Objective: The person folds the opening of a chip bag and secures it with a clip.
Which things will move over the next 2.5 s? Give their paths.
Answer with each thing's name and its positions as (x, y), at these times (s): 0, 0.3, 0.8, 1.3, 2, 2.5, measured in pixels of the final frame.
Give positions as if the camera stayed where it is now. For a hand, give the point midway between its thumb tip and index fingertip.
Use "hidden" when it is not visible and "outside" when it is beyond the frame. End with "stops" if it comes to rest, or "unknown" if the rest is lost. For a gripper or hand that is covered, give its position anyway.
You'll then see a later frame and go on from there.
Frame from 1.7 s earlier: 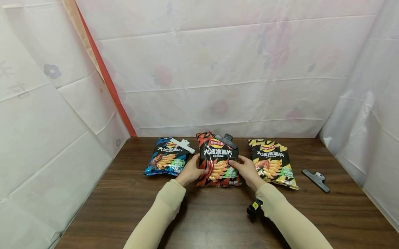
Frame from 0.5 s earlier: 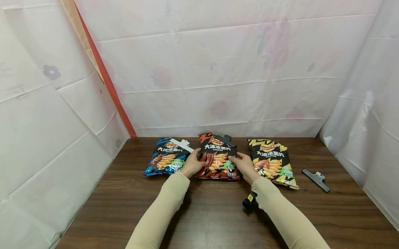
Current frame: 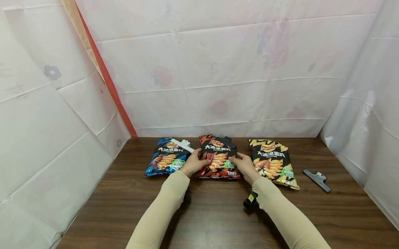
right hand: (229, 155) (228, 155) (229, 155) (230, 155) (232, 153) (239, 150)

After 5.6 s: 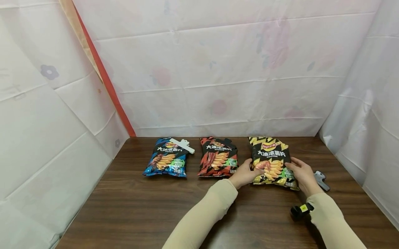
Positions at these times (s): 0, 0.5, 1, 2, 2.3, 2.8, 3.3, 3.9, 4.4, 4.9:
yellow and black chip bag: (272, 162) (272, 163) (271, 164) (266, 166) (264, 168) (259, 169) (254, 171) (246, 173) (240, 173) (233, 175)
left hand: (254, 165) (253, 166) (250, 168) (246, 170) (243, 170) (238, 170) (233, 171) (224, 173) (220, 175) (213, 177)
right hand: (286, 160) (287, 160) (286, 162) (280, 163) (278, 164) (272, 166) (268, 168) (261, 170) (254, 169) (247, 169)

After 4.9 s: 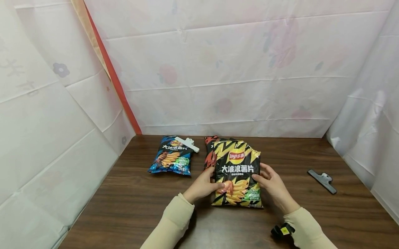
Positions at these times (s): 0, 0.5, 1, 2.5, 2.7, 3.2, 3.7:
yellow and black chip bag: (237, 174) (231, 176) (228, 178) stops
left hand: (217, 176) (211, 177) (209, 180) (209, 181) (209, 181) (206, 171) (204, 157)
right hand: (251, 169) (245, 170) (243, 168) (241, 160) stops

